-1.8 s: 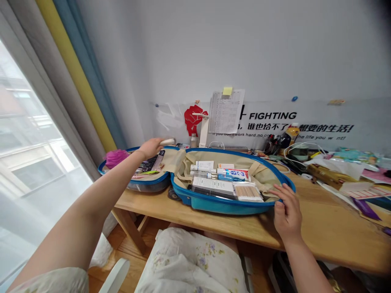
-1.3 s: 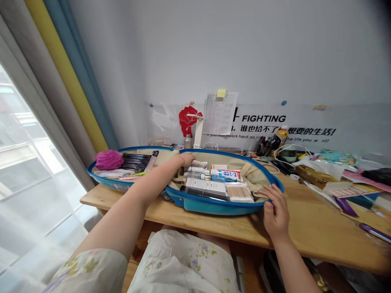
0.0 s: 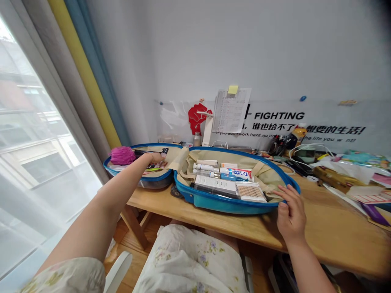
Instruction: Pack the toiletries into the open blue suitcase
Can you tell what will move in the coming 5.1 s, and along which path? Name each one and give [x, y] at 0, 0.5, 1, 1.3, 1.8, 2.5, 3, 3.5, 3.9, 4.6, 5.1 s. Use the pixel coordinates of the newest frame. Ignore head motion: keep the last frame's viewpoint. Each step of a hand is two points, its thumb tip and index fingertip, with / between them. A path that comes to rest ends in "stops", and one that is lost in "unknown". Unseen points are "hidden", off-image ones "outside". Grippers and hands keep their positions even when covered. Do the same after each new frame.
small white tube: hidden [161, 165] [191, 163] [212, 162] [213, 165] [215, 170] stops
slim lime-green toiletry pack: [154, 169] [154, 169] [154, 169] [154, 169] [154, 169] [154, 169] [154, 169] [154, 169] [156, 169] [207, 166] [213, 174]
left hand: [166, 159]/[161, 163] [169, 166]/[164, 168] [176, 151]/[174, 149] [207, 161]/[209, 158] [223, 179]/[225, 177] [216, 161]/[220, 159] [148, 171]/[154, 169] [143, 173]/[150, 171] [150, 172]/[151, 172] [198, 168]/[203, 162] [203, 178]/[208, 174]

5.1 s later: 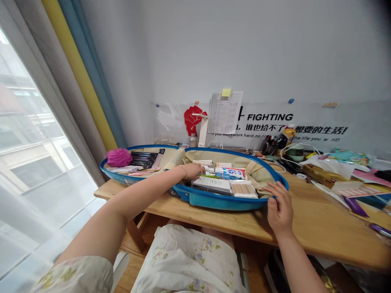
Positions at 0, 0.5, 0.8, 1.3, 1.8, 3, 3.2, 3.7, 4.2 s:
slim pink toiletry pack: hidden hidden [147, 172] [147, 172] [147, 170] [209, 176] [209, 175] [206, 174] [203, 172]
left hand: [198, 177]/[204, 174] [174, 151]/[178, 150] [149, 170]/[154, 167] [146, 173]/[152, 169] [152, 171]/[151, 169] [203, 176]/[205, 177] [204, 175]/[207, 176] [200, 172]/[204, 173] [164, 151]/[166, 151]

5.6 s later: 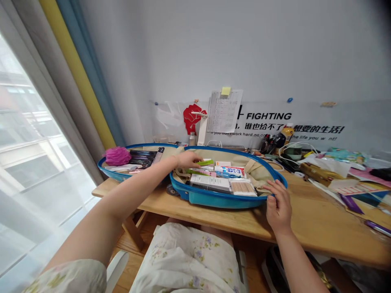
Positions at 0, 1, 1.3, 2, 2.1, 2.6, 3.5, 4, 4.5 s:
slim lime-green toiletry pack: [204, 163] [206, 173] [201, 172] stops
flat pink pad: [139, 172] [139, 172] [141, 169] [144, 164] [146, 159] [165, 167] [204, 183] stops
left hand: [199, 167]/[201, 165] [202, 169]/[206, 166] [169, 153]/[172, 153] [144, 164]/[143, 167] [145, 157]/[144, 161] [206, 176]/[209, 171] [203, 173]/[206, 171] [125, 156]/[121, 144] unknown

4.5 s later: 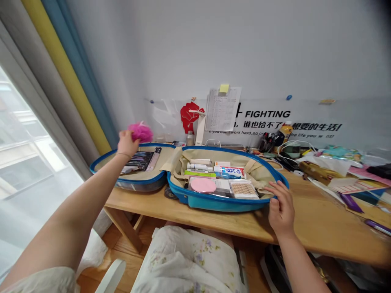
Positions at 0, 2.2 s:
white plastic packet: [129, 169] [142, 137]

